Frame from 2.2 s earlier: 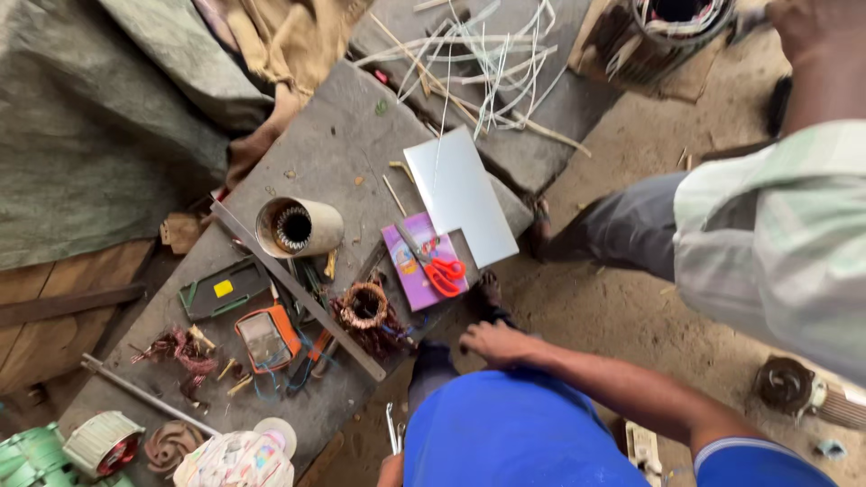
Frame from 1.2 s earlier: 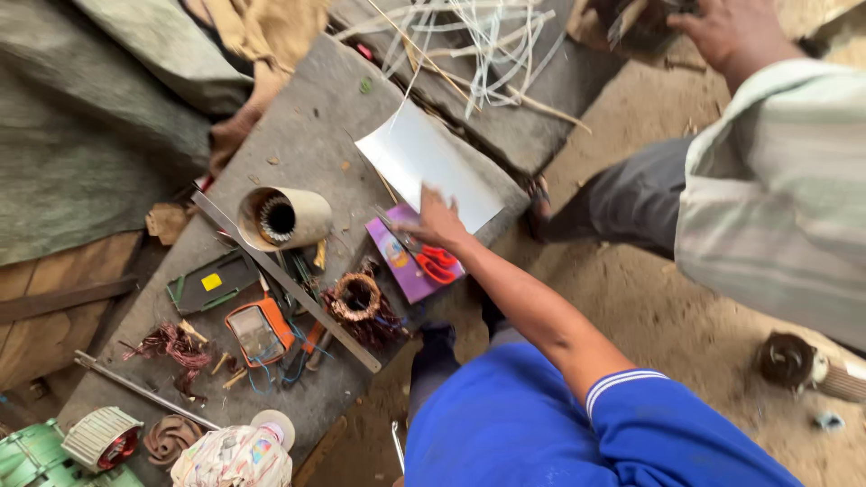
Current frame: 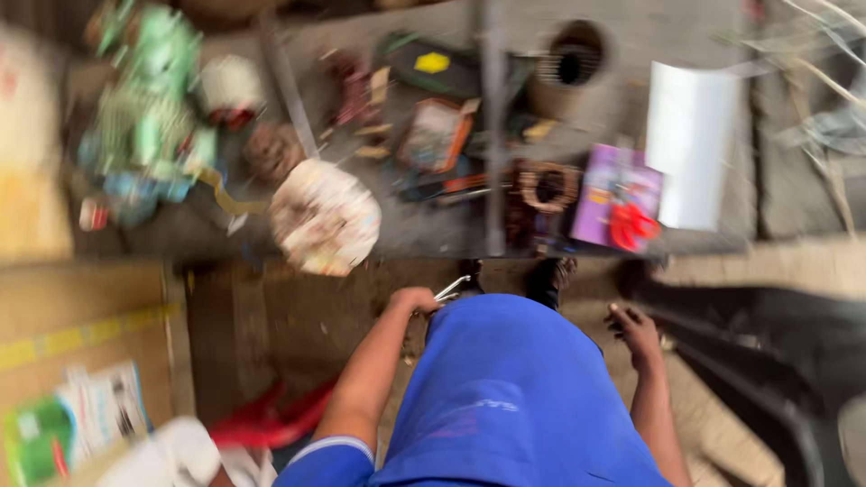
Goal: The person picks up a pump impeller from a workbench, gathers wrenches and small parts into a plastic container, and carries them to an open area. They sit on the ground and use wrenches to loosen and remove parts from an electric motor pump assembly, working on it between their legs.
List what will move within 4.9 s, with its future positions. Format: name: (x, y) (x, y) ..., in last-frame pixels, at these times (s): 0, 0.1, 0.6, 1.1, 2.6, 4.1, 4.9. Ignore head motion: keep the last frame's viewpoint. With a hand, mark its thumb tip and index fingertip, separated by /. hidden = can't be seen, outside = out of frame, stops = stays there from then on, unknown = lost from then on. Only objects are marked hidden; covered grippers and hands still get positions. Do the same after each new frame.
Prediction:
pair of steel wrenches: (451, 288) (441, 298) (382, 351) (405, 365) hidden (421, 375) (614, 486)
newspaper-wrapped bundle: (325, 216) (325, 216) (325, 216) (331, 212) (263, 161) (328, 195) hidden
left hand: (450, 310)/(430, 316) (446, 321)/(434, 328) (400, 346)/(412, 360) (414, 355)/(432, 377) unknown
right hand: (608, 299)/(603, 310) (576, 292)/(575, 306) (451, 255)/(465, 224) (350, 207)/(359, 192) (288, 142)/(280, 145) (343, 167)/(350, 163) (451, 410)/(449, 401)

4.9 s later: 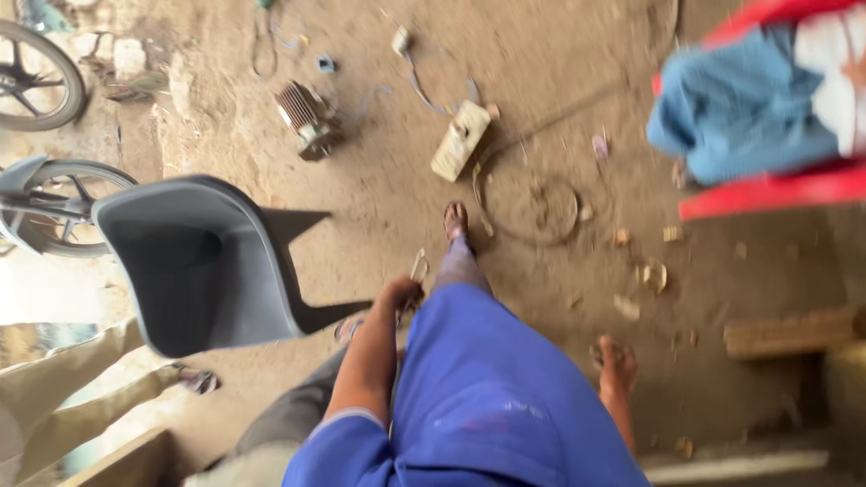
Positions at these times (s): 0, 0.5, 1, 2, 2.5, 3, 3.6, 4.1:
pair of steel wrenches: (419, 266) (380, 180) (394, 136) outside outside outside outside outside
left hand: (432, 278)/(431, 293) (393, 191)/(399, 197) (409, 132)/(416, 145) outside outside outside outside outside
right hand: (602, 331)/(603, 331) (582, 196)/(586, 201) (563, 22)/(566, 29) outside outside outside outside outside

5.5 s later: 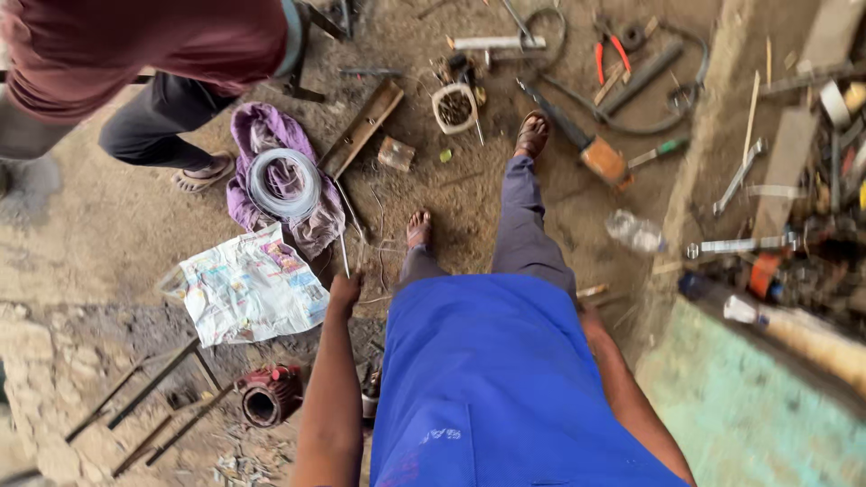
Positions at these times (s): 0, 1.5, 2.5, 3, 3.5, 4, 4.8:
pair of steel wrenches: (345, 254) (414, 108) outside outside outside outside outside
left hand: (368, 256)/(369, 267) (424, 103)/(434, 124) outside outside outside outside outside
right hand: (562, 294)/(558, 287) outside unknown

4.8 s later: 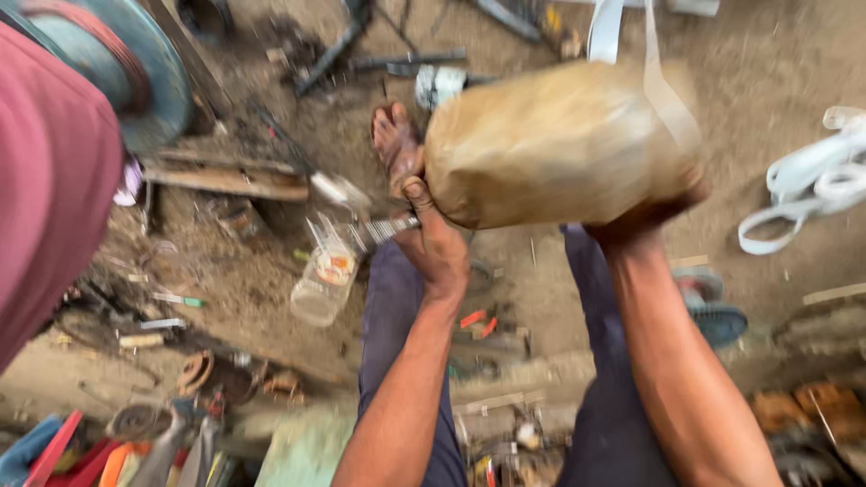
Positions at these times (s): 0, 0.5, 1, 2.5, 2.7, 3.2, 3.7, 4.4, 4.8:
pair of steel wrenches: (363, 216) (325, 127) (289, 105) (326, 62) (347, 58) (404, 72) (482, 115) (518, 148) (513, 156)
yellowed plastic jar: (558, 146) (484, 209) (522, 189) (463, 239) (490, 251) (548, 253) (501, 269) (517, 285) (513, 284)
single steel wrench: hidden hidden (571, 167) (488, 259) hidden hidden hidden hidden hidden
blue-handled tool: (458, 234) (449, 239) hidden (457, 286) hidden hidden hidden hidden hidden
left hand: (408, 179)/(427, 163) (385, 165)/(435, 146) (329, 151)/(401, 111) (324, 141)/(419, 106) (364, 129)/(445, 100) (455, 151)/(505, 122) (505, 167)/(545, 176) (531, 187)/(545, 213) (528, 194)/(538, 219)
right hand: (553, 200)/(649, 86) (454, 341)/(563, 180) (539, 288)/(643, 132) (481, 394)/(577, 277) (534, 392)/(529, 359) (576, 300)/(552, 253) (585, 317)/(568, 268) (624, 299)/(615, 269) (614, 298)/(605, 273)

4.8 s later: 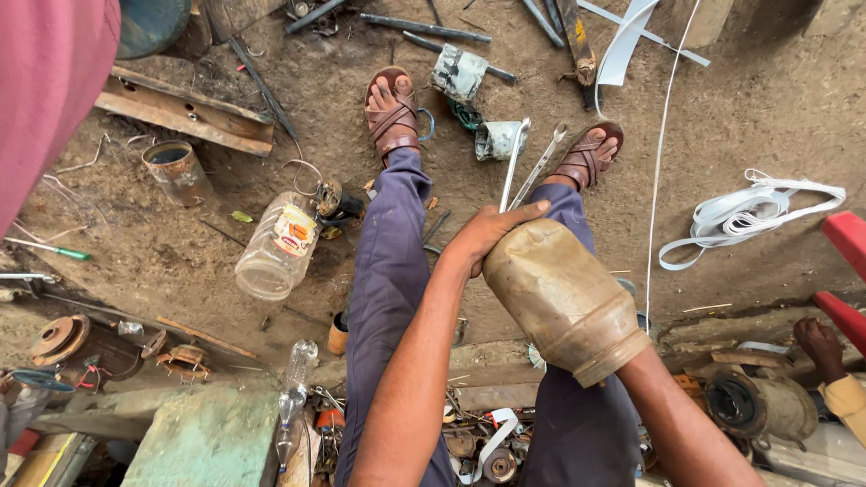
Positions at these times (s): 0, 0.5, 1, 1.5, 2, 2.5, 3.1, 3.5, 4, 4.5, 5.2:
pair of steel wrenches: (528, 168) (527, 171) (513, 141) (463, 109) (454, 98) (466, 103) (492, 116) (498, 112) (489, 112) (503, 124) (506, 123)
yellowed plastic jar: (563, 300) (559, 307) (574, 294) (525, 246) (519, 248) (544, 252) (570, 252) (580, 257) (581, 253) (574, 270) (574, 269)
left hand: (541, 208)/(536, 229) (540, 216)/(539, 234) (508, 197)/(543, 203) (445, 169)/(519, 164) (435, 155)/(516, 151) (467, 161)/(526, 161) (497, 167)/(533, 176) (501, 173)/(539, 175) (494, 175)/(545, 172) (496, 182)/(552, 189) (487, 169)/(553, 178)
right hand: (562, 302)/(556, 279) (546, 317)/(547, 286) (518, 275)/(513, 261) (574, 357)/(548, 305) (600, 374)/(583, 290) (560, 288)/(542, 261) (558, 200)/(529, 193) (557, 244)/(536, 232) (583, 291)/(554, 251) (639, 380)/(627, 335) outside/(845, 366)

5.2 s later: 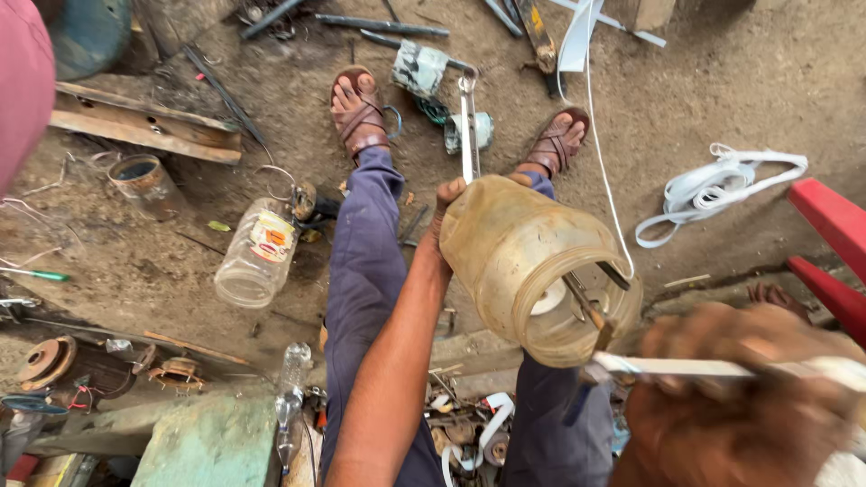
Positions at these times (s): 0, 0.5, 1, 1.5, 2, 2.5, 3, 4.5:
pair of steel wrenches: (470, 131) (453, 123) (455, 131) (431, 110) (384, 126) (392, 150) (364, 466) (272, 433)
yellowed plastic jar: (539, 268) (525, 248) (516, 267) (538, 237) outside outside outside hidden
single steel wrench: (717, 369) hidden hidden hidden hidden (542, 115) (533, 457) hidden
blue-handled tool: (579, 395) (548, 380) (536, 358) (581, 234) hidden hidden hidden hidden
left hand: (454, 177)/(518, 180) (447, 165)/(505, 170) (442, 173)/(506, 176) (428, 152)/(491, 149) (402, 140)/(446, 144) (415, 161)/(447, 163) (402, 468)/(427, 472) (270, 435)/(279, 434)
right hand: (792, 379)/(739, 354) outside/(786, 215) (559, 82)/(524, 134) (602, 240)/(600, 221) outside (673, 21)/(509, 38) outside/(544, 404) (103, 445)/(95, 419)

